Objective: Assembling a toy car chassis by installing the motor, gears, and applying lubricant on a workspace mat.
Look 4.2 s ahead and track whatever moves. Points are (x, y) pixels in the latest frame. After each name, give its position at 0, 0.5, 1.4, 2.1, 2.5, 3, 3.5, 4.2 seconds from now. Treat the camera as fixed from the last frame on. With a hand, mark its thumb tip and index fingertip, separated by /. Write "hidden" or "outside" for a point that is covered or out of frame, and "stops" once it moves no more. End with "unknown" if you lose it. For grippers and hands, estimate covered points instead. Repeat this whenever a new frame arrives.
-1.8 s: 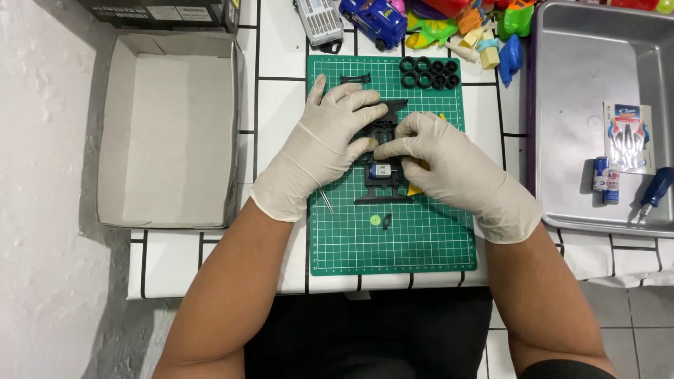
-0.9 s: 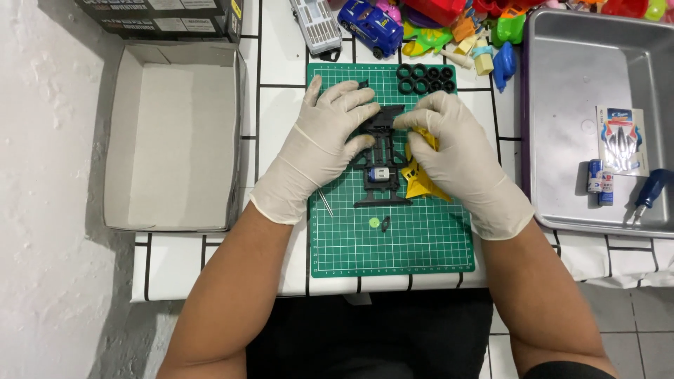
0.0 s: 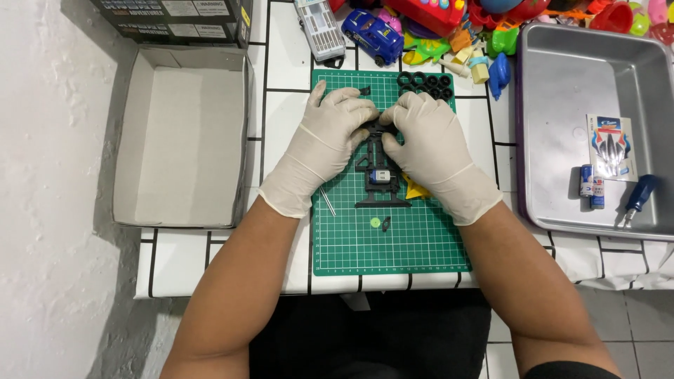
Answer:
black toy car chassis: (380, 159) (381, 161) (380, 160) (380, 160) (381, 158) (381, 159) (379, 149) (378, 145)
blue and white AA battery: (587, 181) (587, 181) hidden hidden (541, 126) (391, 145) (403, 125) (374, 144)
left hand: (374, 133)/(377, 118) (371, 119)/(377, 105) (372, 107)/(376, 98) (364, 116)/(372, 103) (373, 132)/(373, 106) (371, 131)/(379, 98) (376, 126)/(370, 75) (372, 121)/(371, 76)
right hand: (390, 139)/(389, 127) (407, 126)/(397, 112) (597, 165)/(591, 185) (588, 170)/(587, 177) (542, 132)/(540, 118) (405, 154)/(386, 135) (417, 134)/(415, 118) (380, 164)/(374, 154)

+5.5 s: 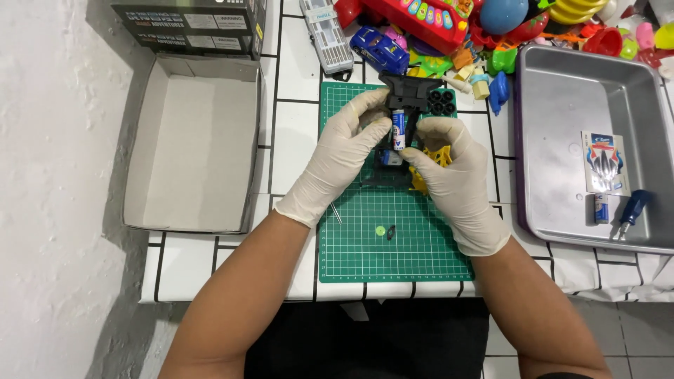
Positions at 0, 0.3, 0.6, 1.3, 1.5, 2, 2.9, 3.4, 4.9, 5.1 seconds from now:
black toy car chassis: (398, 134) (401, 132) (403, 131) (403, 130) (404, 130) (405, 133) (400, 131) (388, 124) (397, 129) (402, 133)
blue and white AA battery: (398, 130) (400, 127) (401, 127) (401, 126) (403, 125) (402, 127) (390, 120) (380, 114) (390, 125) (395, 128)
blue and white AA battery: (600, 208) (600, 208) (600, 208) (600, 208) (600, 208) (600, 208) (605, 202) (495, 124) (410, 122) (414, 128)
left hand: (394, 119)/(393, 91) (397, 127)/(398, 86) (397, 127)/(399, 86) (397, 126)/(398, 86) (401, 130)/(399, 87) (405, 131)/(399, 91) (393, 124)/(395, 91) (383, 119)/(383, 86) (411, 131)/(399, 100) (413, 137)/(404, 105)
right hand: (400, 148)/(422, 122) (397, 147)/(419, 124) (397, 147)/(418, 125) (395, 143)/(423, 121) (394, 145)/(421, 123) (394, 148)/(420, 123) (590, 211)/(605, 204) (469, 128)/(482, 86) (401, 121)/(446, 80) (418, 115)/(424, 88)

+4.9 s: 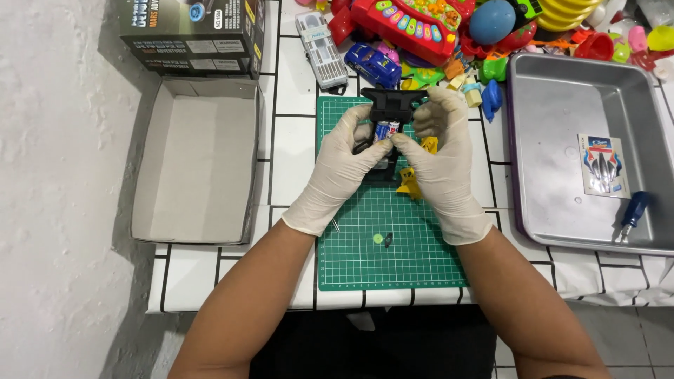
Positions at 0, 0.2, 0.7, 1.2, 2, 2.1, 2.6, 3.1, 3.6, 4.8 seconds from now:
black toy car chassis: (386, 140) (392, 143) (395, 150) (393, 153) (386, 146) (390, 146) (396, 151) (392, 148) (383, 139) (389, 141)
blue and white AA battery: (380, 136) (386, 139) (391, 145) (390, 147) (383, 139) (387, 140) (394, 146) (389, 141) (378, 132) (384, 136)
blue and white AA battery: (393, 134) (399, 139) (403, 145) (402, 148) (396, 142) (400, 145) (408, 152) (403, 146) (392, 136) (438, 131)
left hand: (401, 141)/(388, 112) (404, 147)/(394, 117) (401, 156)/(392, 115) (404, 154)/(393, 111) (398, 146)/(380, 100) (404, 148)/(385, 99) (406, 155)/(388, 102) (403, 148)/(386, 101) (384, 132)/(369, 96) (385, 135)/(379, 100)
right hand: (391, 132)/(432, 92) (408, 126)/(414, 100) (406, 131)/(418, 119) (402, 131)/(410, 121) (443, 103)/(424, 101) (428, 110)/(413, 110) (408, 129)/(410, 136) (414, 119)/(417, 114) (391, 144)/(393, 106) (437, 123)/(437, 106)

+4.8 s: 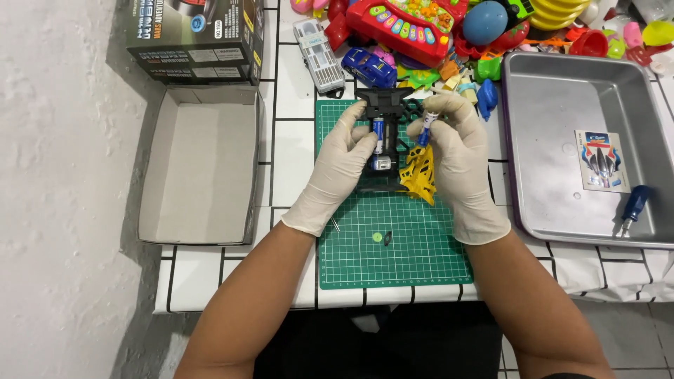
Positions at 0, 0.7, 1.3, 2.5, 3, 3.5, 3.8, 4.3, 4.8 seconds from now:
black toy car chassis: (384, 141) (386, 143) (378, 141) (373, 158) (377, 161) (383, 170) (379, 170) stops
blue and white AA battery: (378, 136) (384, 134) (416, 119) (582, 186) stops
blue and white AA battery: (427, 128) hidden hidden (600, 208) stops
left hand: (380, 136)/(374, 102) (375, 133)/(379, 106) (367, 127)/(365, 104) (360, 145)/(367, 126) (364, 154)/(372, 128) (371, 163)/(377, 139) (367, 164)/(372, 138) (364, 162)/(366, 139) (364, 163)/(365, 141)
right hand: (429, 122)/(428, 106) (374, 148)/(394, 142) (415, 132)/(417, 134) (411, 225)/(411, 178) (434, 190)/(425, 160) (519, 223)/(447, 161) (451, 142)/(483, 76) (432, 136)/(433, 130) (421, 181)/(423, 156)

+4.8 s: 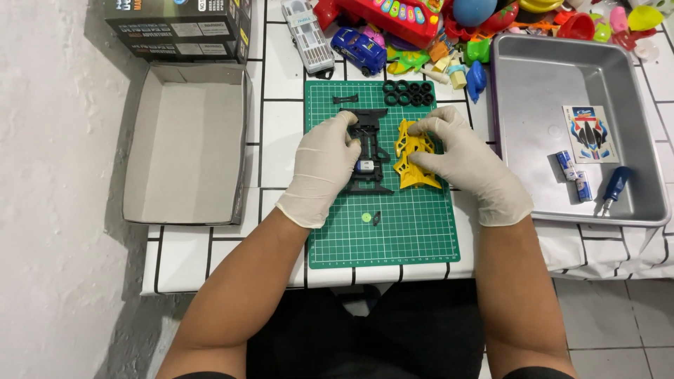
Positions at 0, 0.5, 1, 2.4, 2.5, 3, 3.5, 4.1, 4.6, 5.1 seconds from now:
left hand: (354, 143)/(355, 121) (356, 142)/(357, 120) (354, 141)/(356, 122) (354, 139)/(354, 122) (354, 139)/(354, 122) (357, 139)/(355, 120) (349, 122)/(345, 95) (365, 139)/(365, 110) (364, 141)/(364, 113) (326, 86)/(320, 63)
right hand: (411, 160)/(413, 135) (408, 152)/(406, 127) (404, 154)/(402, 129) (401, 153)/(402, 124) (403, 152)/(404, 124) (403, 149)/(402, 122) (420, 125)/(417, 107) (405, 147)/(403, 136) (405, 150)/(403, 138) (443, 107)/(442, 88)

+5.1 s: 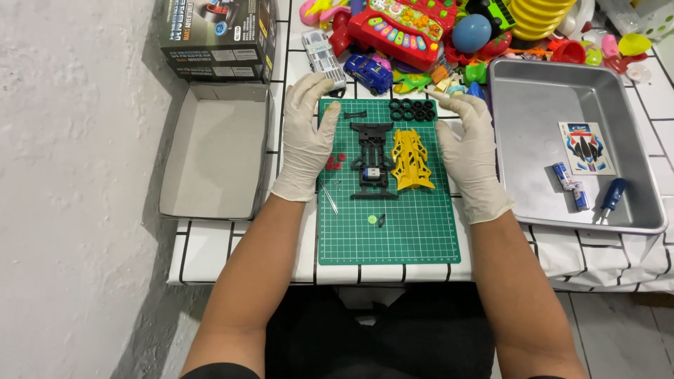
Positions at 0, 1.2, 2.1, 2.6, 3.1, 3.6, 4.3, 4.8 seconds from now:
left hand: (337, 100)/(333, 82) (302, 103)/(307, 68) (293, 104)/(310, 72) (296, 104)/(311, 72) stops
right hand: (441, 120)/(440, 103) (438, 121)/(445, 92) (459, 107)/(453, 93) (457, 108)/(452, 94) (460, 106)/(453, 94) (457, 107)/(449, 97) (449, 110)/(435, 100) (447, 112)/(432, 99)

